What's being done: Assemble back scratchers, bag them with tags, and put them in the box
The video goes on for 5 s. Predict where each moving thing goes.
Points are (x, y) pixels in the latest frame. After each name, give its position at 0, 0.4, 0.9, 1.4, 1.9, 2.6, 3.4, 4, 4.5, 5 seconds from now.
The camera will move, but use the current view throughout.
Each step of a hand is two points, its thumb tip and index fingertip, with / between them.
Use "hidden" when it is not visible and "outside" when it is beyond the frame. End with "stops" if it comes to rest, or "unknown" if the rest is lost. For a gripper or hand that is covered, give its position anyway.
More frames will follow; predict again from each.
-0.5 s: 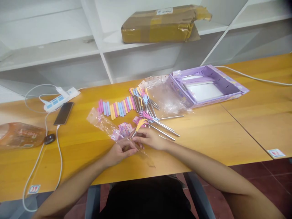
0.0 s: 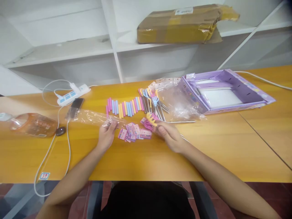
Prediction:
yellow back scratcher: (153, 122) (139, 130) (136, 133) (136, 135) (133, 128) (128, 128) (122, 133) (118, 130) (120, 127) (123, 130)
clear plastic sleeve bag: (95, 117) (99, 118) (100, 117) (100, 118) (95, 115) (100, 118) (110, 127) (114, 127) (118, 126) (120, 126)
left hand: (116, 121)/(117, 125) (119, 123)/(120, 126) (126, 129)/(128, 128) (134, 137)/(132, 133) (121, 124)/(121, 124) (124, 125)/(125, 126) (135, 141)/(136, 139) (137, 143)/(137, 141) (136, 141)/(136, 138) (139, 145)/(140, 146)
right hand: (159, 128)/(155, 134) (148, 135)/(147, 139) (148, 136)/(143, 139) (145, 138)/(138, 130) (146, 136)/(148, 143) (145, 138)/(143, 138) (142, 147)/(139, 144) (142, 154)/(137, 137) (145, 149)/(140, 148) (141, 153)/(138, 151)

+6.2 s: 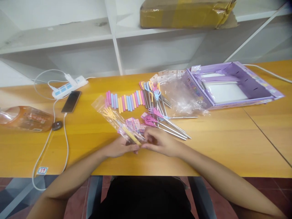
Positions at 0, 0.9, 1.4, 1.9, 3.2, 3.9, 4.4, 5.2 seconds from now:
yellow back scratcher: (122, 127) (127, 129) (130, 131) (131, 131) (140, 167) (135, 166) stops
clear plastic sleeve bag: (119, 122) (124, 125) (128, 127) (130, 127) (138, 163) (134, 160) (135, 161) (136, 161)
left hand: (140, 148)/(140, 148) (140, 148)/(140, 155) (140, 151)/(138, 159) (138, 154)/(140, 164) (136, 134)/(135, 119) (127, 124)/(125, 123) (129, 128)/(128, 130) (132, 130)/(135, 127)
right hand: (142, 148)/(149, 142) (141, 147)/(140, 153) (141, 146)/(134, 156) (143, 148)/(143, 157) (138, 171)/(138, 173) (147, 129)/(146, 125) (147, 130)/(148, 127) (147, 127)/(148, 128)

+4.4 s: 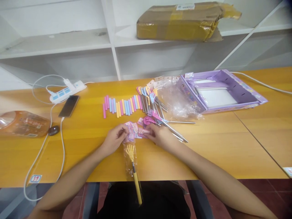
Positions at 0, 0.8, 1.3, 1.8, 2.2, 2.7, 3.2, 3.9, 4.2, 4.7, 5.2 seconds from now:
pink paper tag: (143, 131) (142, 131) (142, 130) (143, 129) (143, 127) (142, 127) (140, 132) (140, 134) (139, 136) stops
left hand: (128, 132)/(126, 134) (131, 135)/(133, 131) (131, 135)/(134, 132) (128, 135)/(135, 130) (127, 136)/(137, 129) (126, 136)/(138, 129) (127, 137)/(138, 130) (127, 137)/(140, 131) (126, 137)/(140, 130) (126, 137)/(140, 128) (125, 136)/(140, 126)
right hand: (145, 134)/(146, 131) (145, 131)/(146, 132) (146, 130)/(147, 132) (147, 130)/(148, 132) (148, 129)/(147, 129) (147, 130)/(145, 123) (147, 132)/(140, 127) (147, 132)/(141, 130) (146, 134)/(139, 131) (147, 137)/(139, 134) (145, 138)/(137, 130)

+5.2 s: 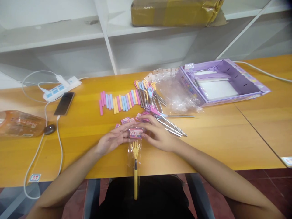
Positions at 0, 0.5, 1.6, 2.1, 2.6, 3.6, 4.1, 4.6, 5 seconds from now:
yellow back scratcher: (136, 169) (135, 168) (132, 168) (133, 169) (132, 170) (114, 116) (201, 83) (200, 85) (200, 86)
clear plastic sleeve bag: (136, 163) (135, 163) (132, 162) (133, 164) (132, 164) hidden (199, 78) (197, 81) (198, 82)
pink paper tag: (136, 133) (135, 133) (133, 133) (134, 137) (133, 136) (113, 85) (190, 63) (187, 65) (187, 66)
left hand: (122, 133)/(137, 123) (126, 135)/(132, 128) (133, 135)/(131, 133) (134, 138)/(130, 137) (136, 147)/(133, 137) (111, 131)/(117, 128) (113, 133)/(119, 135) (117, 133)/(121, 136) (120, 137)/(123, 139)
right hand: (143, 134)/(134, 127) (143, 136)/(133, 129) (145, 142)/(132, 142) (149, 140)/(141, 144) (145, 134)/(143, 130) (153, 125)/(155, 126) (200, 87)/(199, 90) (197, 90)/(202, 87) (200, 91)/(206, 95)

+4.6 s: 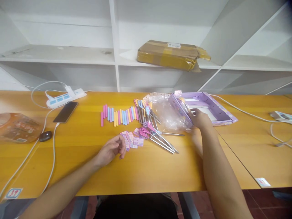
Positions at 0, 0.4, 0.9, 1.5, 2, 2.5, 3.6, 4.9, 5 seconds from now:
pink handle grip: (102, 119) (102, 119) (102, 119) (102, 118) (95, 124) (106, 124) (121, 137) (127, 142) (127, 143)
pink-claw telescopic scratcher rod: (162, 137) (162, 137) (162, 137) (162, 137) (163, 137) (169, 126) (156, 131) stops
left hand: (120, 144)/(123, 147) (122, 148)/(124, 151) (124, 149)/(125, 152) (106, 126)/(106, 119) (97, 127)/(94, 124) (107, 125)/(106, 125) (121, 140)/(123, 134) (124, 145)/(128, 140) (124, 146)/(129, 141)
right hand: (187, 113)/(190, 111) (189, 114)/(194, 118) (188, 113)/(192, 116) (163, 130)/(167, 130) (155, 131)/(160, 132) (176, 113)/(172, 118) (172, 121)/(166, 127) (173, 123)/(167, 131) (172, 123)/(166, 131)

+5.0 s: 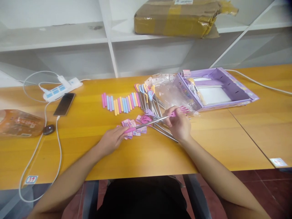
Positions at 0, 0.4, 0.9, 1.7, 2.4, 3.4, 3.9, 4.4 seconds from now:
pink handle grip: (129, 131) (129, 131) (125, 134) (122, 122) (125, 125) (119, 124) (130, 136) (77, 153)
pink-claw telescopic scratcher rod: (160, 119) (157, 120) (154, 125) (151, 116) (148, 122) (145, 123) (142, 137) (152, 144)
left hand: (126, 134)/(131, 129) (126, 134)/(131, 129) (128, 136)/(127, 134) (114, 121)/(117, 122) (116, 125)/(119, 125) (117, 125)/(118, 125) (130, 143)/(133, 140) (74, 153)/(83, 149)
right hand: (178, 107)/(170, 116) (172, 111)/(164, 119) (166, 117)/(157, 125) (161, 112)/(157, 114) (155, 119)/(150, 122) (150, 122)/(145, 124) (149, 140)/(141, 137) (219, 139)/(213, 137)

